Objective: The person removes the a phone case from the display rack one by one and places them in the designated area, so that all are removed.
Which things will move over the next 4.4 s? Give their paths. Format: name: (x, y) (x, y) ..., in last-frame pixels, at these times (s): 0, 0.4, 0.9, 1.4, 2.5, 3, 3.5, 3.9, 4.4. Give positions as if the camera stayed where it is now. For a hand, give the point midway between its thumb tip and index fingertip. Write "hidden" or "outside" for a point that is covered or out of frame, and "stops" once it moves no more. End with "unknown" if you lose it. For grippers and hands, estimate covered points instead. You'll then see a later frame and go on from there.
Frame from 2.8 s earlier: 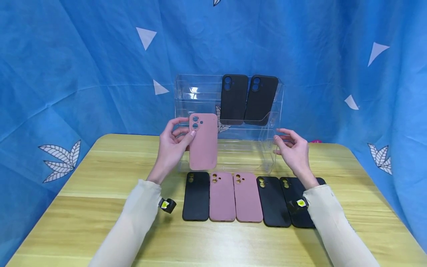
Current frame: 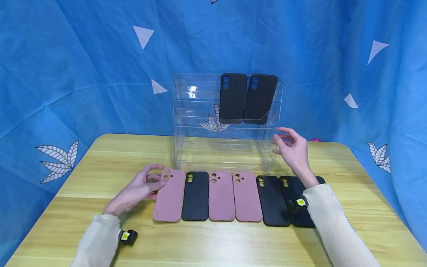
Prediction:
left hand: (166, 174) (168, 175) (168, 180) (168, 179) (176, 151) (189, 135) (200, 123) (207, 111) (217, 98)

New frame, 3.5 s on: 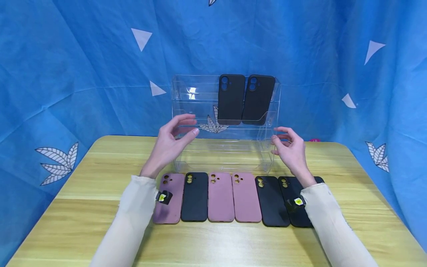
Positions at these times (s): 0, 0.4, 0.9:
left hand: (199, 124) (206, 112) (215, 99)

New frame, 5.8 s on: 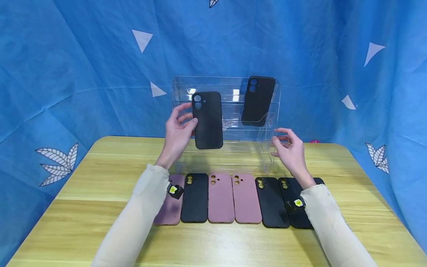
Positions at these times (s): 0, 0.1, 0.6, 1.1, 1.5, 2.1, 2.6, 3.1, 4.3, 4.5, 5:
black phone case: (207, 120) (207, 121) (202, 128) (193, 136) (184, 141) (173, 147) (163, 156) (152, 170) (144, 193) stops
left hand: (196, 112) (195, 113) (190, 119) (182, 127) (173, 132) (163, 138) (154, 146) (144, 156) (139, 179) (139, 182) (140, 183)

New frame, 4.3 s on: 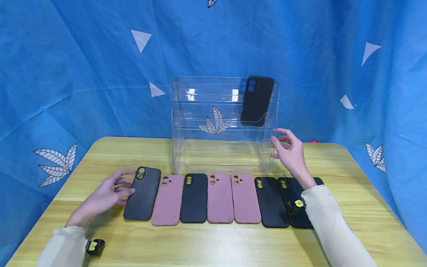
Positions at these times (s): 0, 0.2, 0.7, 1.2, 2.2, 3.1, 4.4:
left hand: (138, 179) (138, 182) (139, 184) (140, 187) (151, 167) (183, 144) (225, 111)

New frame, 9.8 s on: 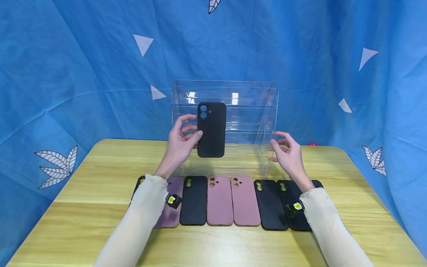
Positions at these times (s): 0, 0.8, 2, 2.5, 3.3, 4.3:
black phone case: (211, 130) (194, 142) (157, 159) (139, 170) (118, 186) (115, 197)
left hand: (201, 124) (183, 135) (148, 151) (131, 160) (113, 174) (113, 185)

